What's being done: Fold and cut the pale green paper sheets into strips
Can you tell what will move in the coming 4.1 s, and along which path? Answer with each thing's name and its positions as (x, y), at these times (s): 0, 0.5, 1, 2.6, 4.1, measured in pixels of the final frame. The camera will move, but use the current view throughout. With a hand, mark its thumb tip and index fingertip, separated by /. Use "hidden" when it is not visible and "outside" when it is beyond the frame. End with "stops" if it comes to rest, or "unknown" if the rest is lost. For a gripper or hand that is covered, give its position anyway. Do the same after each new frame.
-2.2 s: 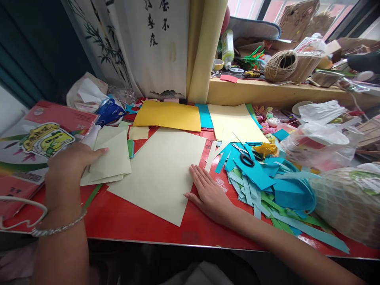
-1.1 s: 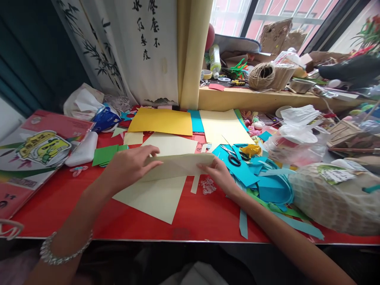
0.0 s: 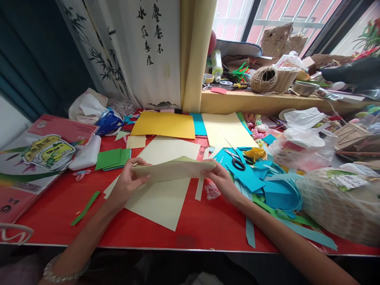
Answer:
stack of small pale green papers: (173, 169) (174, 171) hidden (84, 154) (87, 162)
left hand: (151, 174)/(145, 165) (152, 175)/(150, 172) unknown
right hand: (205, 170)/(200, 166) (204, 169)/(197, 162) (201, 170)/(195, 159) (109, 148)/(117, 144) (117, 144)/(120, 146)

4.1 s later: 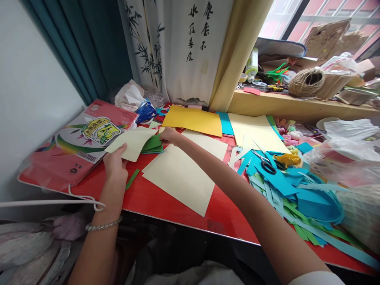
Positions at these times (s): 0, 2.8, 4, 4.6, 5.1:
stack of small pale green papers: (132, 142) (143, 139) stops
large pale green paper sheet: (184, 173) (188, 164) (201, 182) (202, 176) (201, 175)
pile of large pale green sheets: hidden (187, 167) (209, 187) (199, 193) (199, 193)
left hand: (129, 145)/(122, 140) (125, 147)/(125, 140) (185, 225)/(198, 211) (188, 211)/(191, 211) (181, 190)/(180, 193)
right hand: (154, 131)/(155, 133) (175, 212)/(165, 194) (236, 173)/(227, 163) (252, 181)/(244, 169) (248, 235)/(235, 213)

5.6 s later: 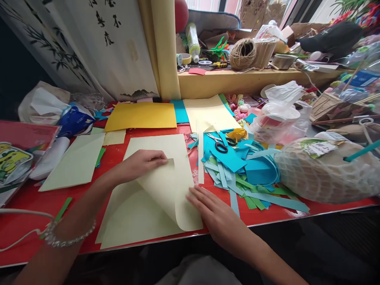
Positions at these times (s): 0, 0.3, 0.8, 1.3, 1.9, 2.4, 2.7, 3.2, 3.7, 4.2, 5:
large pale green paper sheet: (163, 184) (167, 176) (171, 173) (173, 173) (164, 173) (158, 177) (158, 179) stops
left hand: (167, 159)/(164, 166) (176, 154)/(172, 158) (181, 152)/(178, 154) (182, 152)/(179, 154) (173, 152)/(167, 154) (166, 155)/(161, 157) (164, 156)/(161, 158) stops
right hand: (205, 211)/(186, 197) (203, 210)/(194, 191) (192, 223)/(185, 214) (191, 225)/(186, 216) (193, 222)/(186, 203) (188, 223)/(180, 213) (188, 225)/(180, 213) (185, 228)/(177, 216) (183, 239)/(174, 223) (184, 239)/(173, 227) (178, 250)/(165, 234)

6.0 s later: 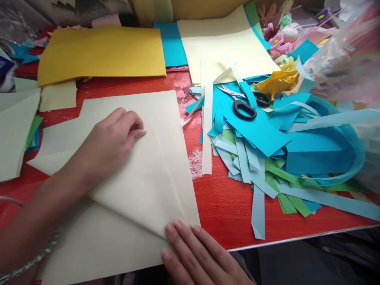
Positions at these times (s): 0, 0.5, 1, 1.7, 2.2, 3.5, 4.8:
large pale green paper sheet: (123, 177) (106, 174) (105, 183) (107, 172) (111, 170) (112, 172) (129, 166)
left hand: (144, 127)/(140, 132) outside (151, 279)/(158, 254) (154, 270)/(164, 246) (120, 249)/(139, 229) unknown
right hand: (173, 278)/(159, 250) (178, 270)/(162, 248) (179, 265)/(161, 246) (178, 265)/(161, 244) (180, 265)/(161, 246) (188, 279)/(167, 254) (260, 103)/(249, 101)

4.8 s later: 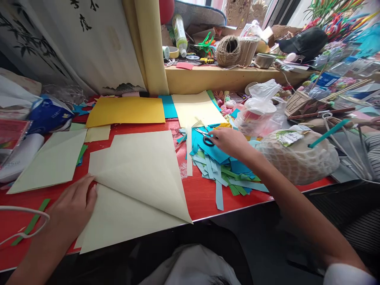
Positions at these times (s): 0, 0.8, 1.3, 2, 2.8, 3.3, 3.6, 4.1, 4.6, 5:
large pale green paper sheet: (141, 176) (142, 175) (140, 175) (137, 174) (125, 191) (117, 190) (118, 192) (124, 150) (138, 155) (128, 163)
black-handled scissors: (207, 137) (207, 137) (209, 131) (222, 125) (208, 120) (197, 135) (189, 144) (191, 139) (186, 151) (184, 155)
right hand: (213, 138)/(210, 137) (211, 127)/(210, 123) (215, 132)/(214, 127) (227, 135)/(225, 112) (203, 126)/(204, 116) (193, 140)/(192, 132) (186, 147)/(184, 142) (188, 143)/(186, 138) (181, 155)/(176, 152) (178, 160)/(173, 159)

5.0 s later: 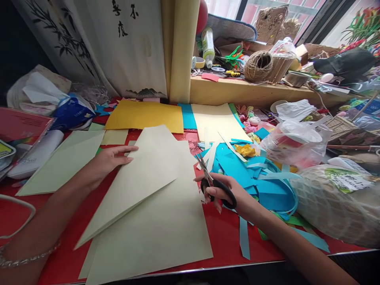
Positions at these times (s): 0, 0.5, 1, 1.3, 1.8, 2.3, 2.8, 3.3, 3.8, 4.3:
large pale green paper sheet: (141, 176) (144, 183) (137, 192) (138, 190) (138, 191) (132, 193) (139, 182) (143, 185) (150, 170) (148, 171)
black-handled scissors: (211, 182) (214, 166) (149, 136) (146, 138) (144, 144) (142, 144) (185, 156) (199, 176) (200, 181) (198, 184)
left hand: (138, 154)/(139, 147) (142, 151)/(144, 144) (145, 156)/(148, 146) (144, 157)/(147, 147) (119, 246)/(114, 207) outside/(88, 261) (148, 151)/(139, 137) (147, 150)/(145, 141) (150, 152)/(150, 132) (146, 157)/(144, 133)
right hand: (204, 189)/(195, 182) (206, 171)/(197, 162) (146, 140)/(148, 136) (146, 143)/(146, 139) (144, 151)/(147, 144) (143, 151)/(144, 142) (175, 163)/(174, 150) (189, 179)/(185, 173) (191, 189)/(188, 182) (190, 195)/(186, 189)

